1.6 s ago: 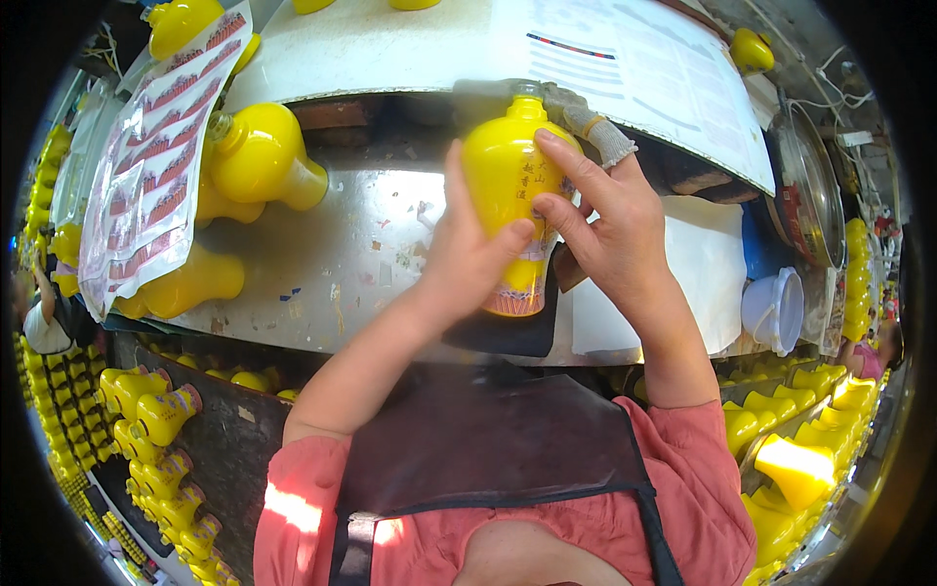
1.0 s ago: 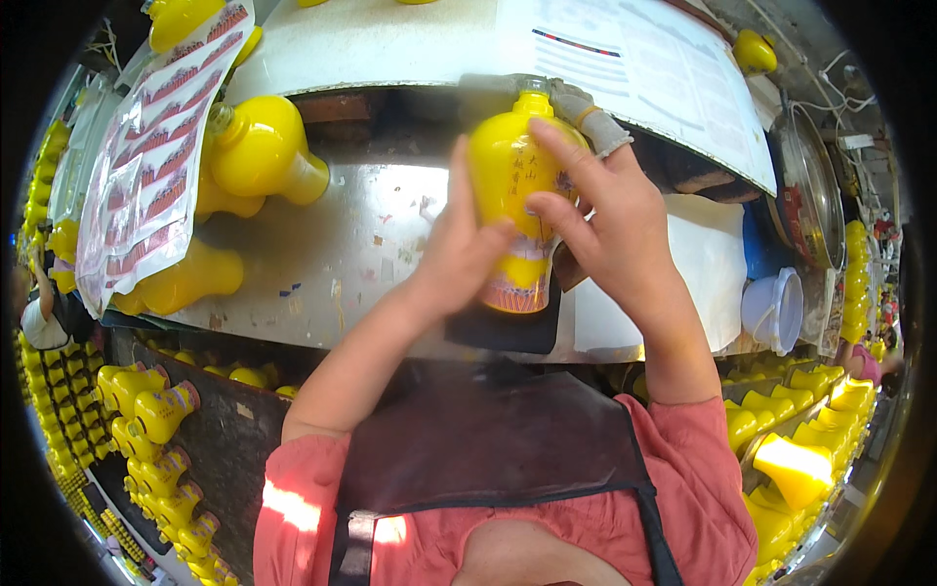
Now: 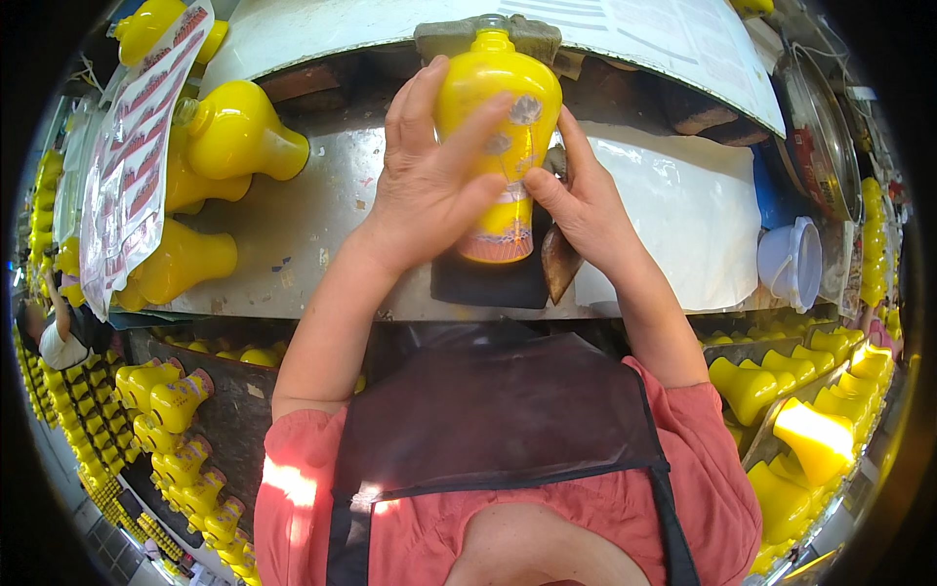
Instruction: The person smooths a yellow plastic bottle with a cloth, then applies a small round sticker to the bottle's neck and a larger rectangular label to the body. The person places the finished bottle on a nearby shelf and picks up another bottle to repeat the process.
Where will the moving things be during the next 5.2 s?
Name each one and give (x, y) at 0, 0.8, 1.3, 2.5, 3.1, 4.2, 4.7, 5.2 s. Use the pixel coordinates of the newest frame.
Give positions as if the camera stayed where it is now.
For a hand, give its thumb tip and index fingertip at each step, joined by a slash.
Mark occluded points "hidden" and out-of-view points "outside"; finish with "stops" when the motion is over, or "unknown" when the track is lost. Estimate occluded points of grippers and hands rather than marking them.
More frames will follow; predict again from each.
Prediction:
flat brown scraper: (558, 261) (561, 263) (560, 261) (560, 225) (553, 219) (595, 210) (566, 251) (575, 134)
left hand: (488, 178)/(508, 109) (488, 183)/(508, 108) (490, 182)/(509, 109) (496, 175)/(477, 88) (509, 173)/(477, 87) (483, 178)/(427, 89) (493, 178)/(430, 88) (496, 180)/(432, 89)
right hand: (524, 172)/(550, 98) (524, 176)/(552, 99) (532, 170)/(551, 104) (526, 129)/(548, 67) (518, 129)/(548, 63) (571, 130)/(564, 106) (527, 170)/(546, 107) (576, 125)/(571, 81)

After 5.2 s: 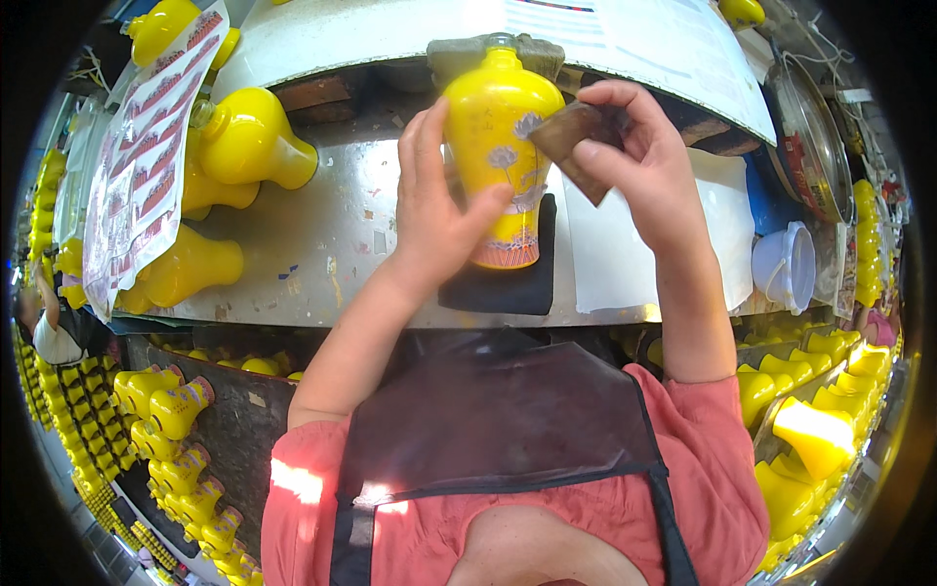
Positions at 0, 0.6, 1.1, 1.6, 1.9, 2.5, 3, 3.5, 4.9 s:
flat brown scraper: (577, 146) (517, 253) (573, 221) (564, 249) (567, 254) (587, 163) (542, 169) (546, 209) (579, 203)
left hand: (501, 191)/(441, 103) (493, 147)/(439, 96) (494, 171)/(465, 91) (514, 191)/(485, 98) (503, 185)/(476, 100) (517, 199)/(447, 95) (496, 168)/(439, 110) (494, 117)/(454, 70) (520, 122)/(499, 79)
right hand: (578, 138)/(573, 97) (561, 254)/(549, 254) (589, 203)/(577, 191) (530, 175)/(551, 125) (521, 188)/(548, 118) (601, 131)/(582, 115) (541, 171)/(556, 132) (527, 147)/(555, 89) (538, 149)/(552, 84)

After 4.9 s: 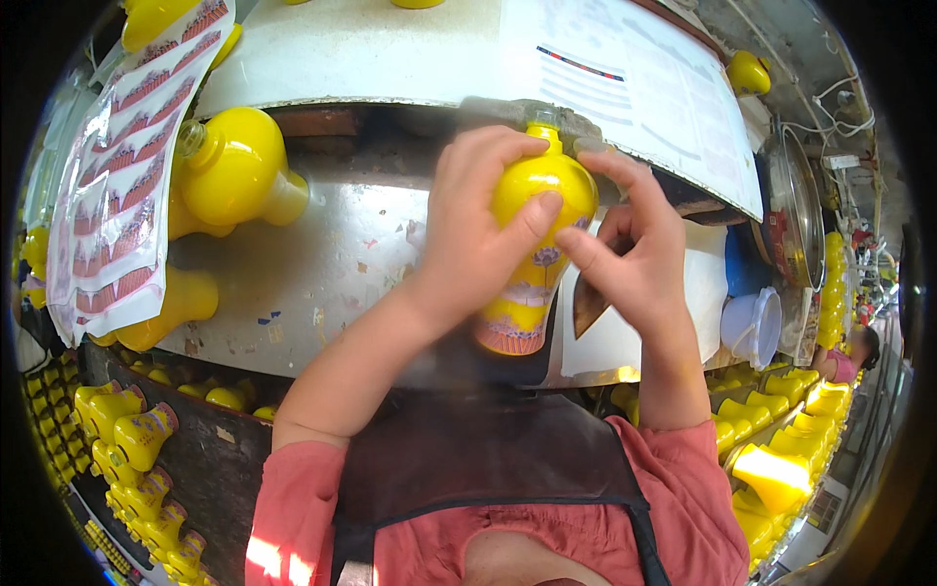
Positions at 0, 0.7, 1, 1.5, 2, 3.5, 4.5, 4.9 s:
yellow bottle with flower decal: (533, 227) (531, 228) (532, 229) (525, 229) (537, 259) (524, 225) stops
flat brown scraper: (591, 293) (570, 299) (570, 300) (589, 287) (599, 348) (563, 278) (556, 321) (556, 326)
left hand: (549, 206)/(532, 152) (538, 158)/(529, 149) (527, 146)/(524, 143) (459, 148)/(491, 132) (482, 223)/(514, 165) (526, 154)/(513, 137) (498, 257)/(450, 166) (509, 270)/(453, 172)
right hand: (561, 236)/(581, 163) (534, 238)/(568, 164) (533, 237)/(569, 162) (572, 216)/(583, 170) (582, 282)/(594, 191) (533, 197)/(558, 144) (530, 272)/(582, 185) (519, 279)/(581, 181)

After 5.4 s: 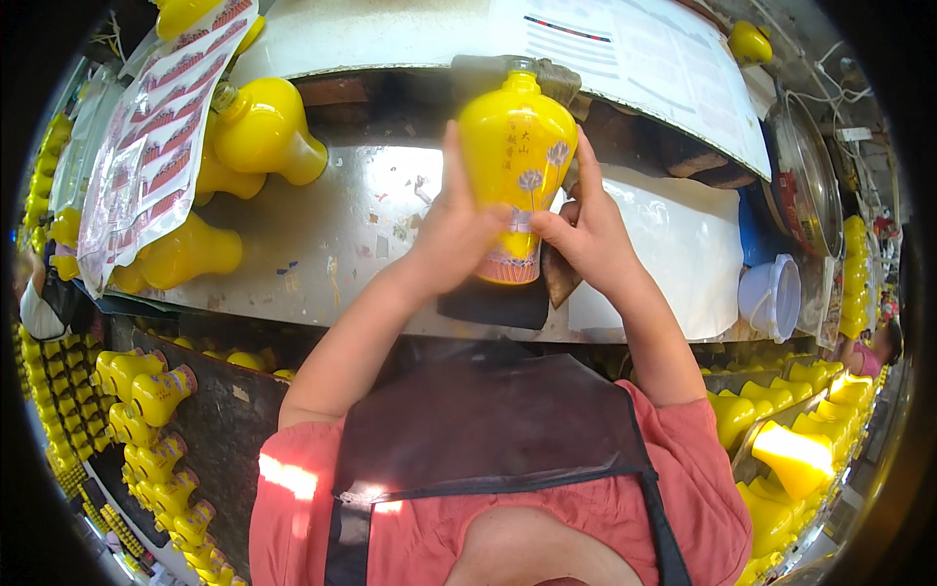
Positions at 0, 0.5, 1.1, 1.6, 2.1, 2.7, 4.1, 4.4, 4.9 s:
flat brown scraper: (561, 272) (560, 270) (554, 272) (568, 208) (572, 209) (606, 120) (511, 268) (562, 277) (555, 282)
left hand: (503, 205)/(444, 125) (522, 222)/(447, 127) (514, 133)/(494, 88) (503, 126)/(496, 94) (504, 130)/(495, 92) (517, 169)/(484, 91) (497, 137)/(471, 99) (520, 204)/(449, 129) (514, 196)/(440, 132)
right hand: (529, 217)/(575, 133) (528, 215)/(574, 131) (519, 221)/(584, 130) (540, 157)/(529, 111) (540, 160)/(526, 108) (610, 85)/(605, 74) (557, 279)/(536, 271) (546, 215)/(577, 153) (527, 215)/(572, 138)

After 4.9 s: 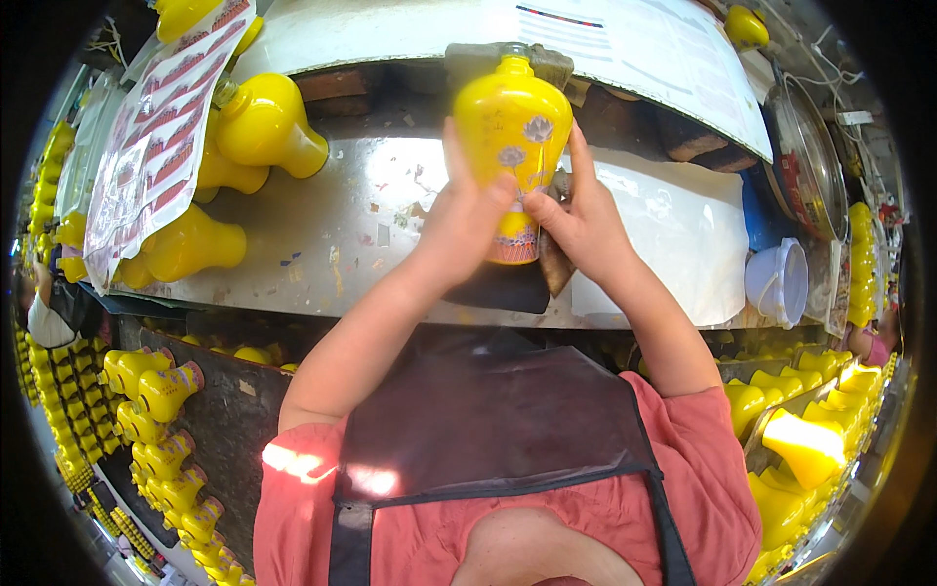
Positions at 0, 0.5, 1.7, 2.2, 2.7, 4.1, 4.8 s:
flat brown scraper: (556, 265) (581, 212) (556, 162) (556, 185) (537, 75) (489, 235) (507, 207)
left hand: (512, 179)/(438, 120) (529, 198)/(448, 122) (490, 144)/(438, 101) (511, 186)/(450, 117) (527, 200)/(464, 116) (505, 245)/(464, 157) (505, 196)/(469, 138)
right hand: (525, 198)/(569, 123) (581, 156)/(579, 128) (563, 168)/(569, 141) (549, 187)/(573, 158) (543, 94)/(546, 69) (515, 264)/(482, 249) (537, 229)/(513, 220)

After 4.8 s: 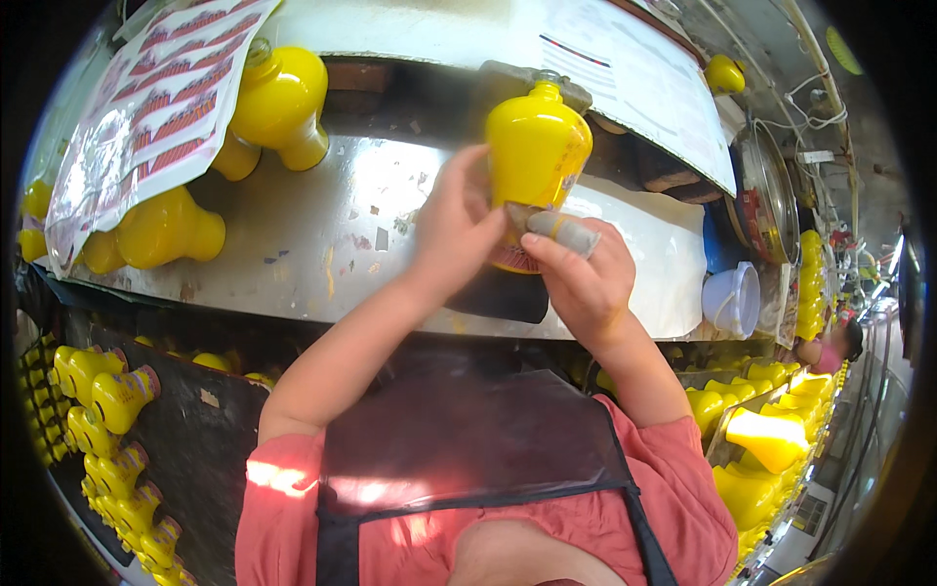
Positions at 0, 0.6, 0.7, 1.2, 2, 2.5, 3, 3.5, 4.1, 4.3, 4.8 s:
flat brown scraper: (523, 221) (575, 102) (572, 98) (575, 107) (515, 219) (534, 216) (583, 206) (594, 134) (565, 192) (580, 186) (592, 181)
left hand: (512, 211)/(480, 152) (553, 161)/(512, 94) (551, 160)/(510, 94) (538, 115)/(523, 86) (539, 99)/(530, 90) (501, 92)/(507, 88) (517, 170)/(492, 96) (538, 205)/(471, 105) (520, 175)/(465, 111) (521, 185)/(457, 114) (540, 219)/(463, 124)
right hand: (545, 244)/(532, 234) (584, 103)/(584, 77) (580, 97)/(580, 73) (584, 98)/(582, 78) (523, 273)/(516, 254) (569, 238)/(568, 224) (577, 207)/(594, 194) (585, 145)/(606, 122) (561, 197)/(586, 178) (571, 189)/(601, 173) (582, 174)/(613, 157)

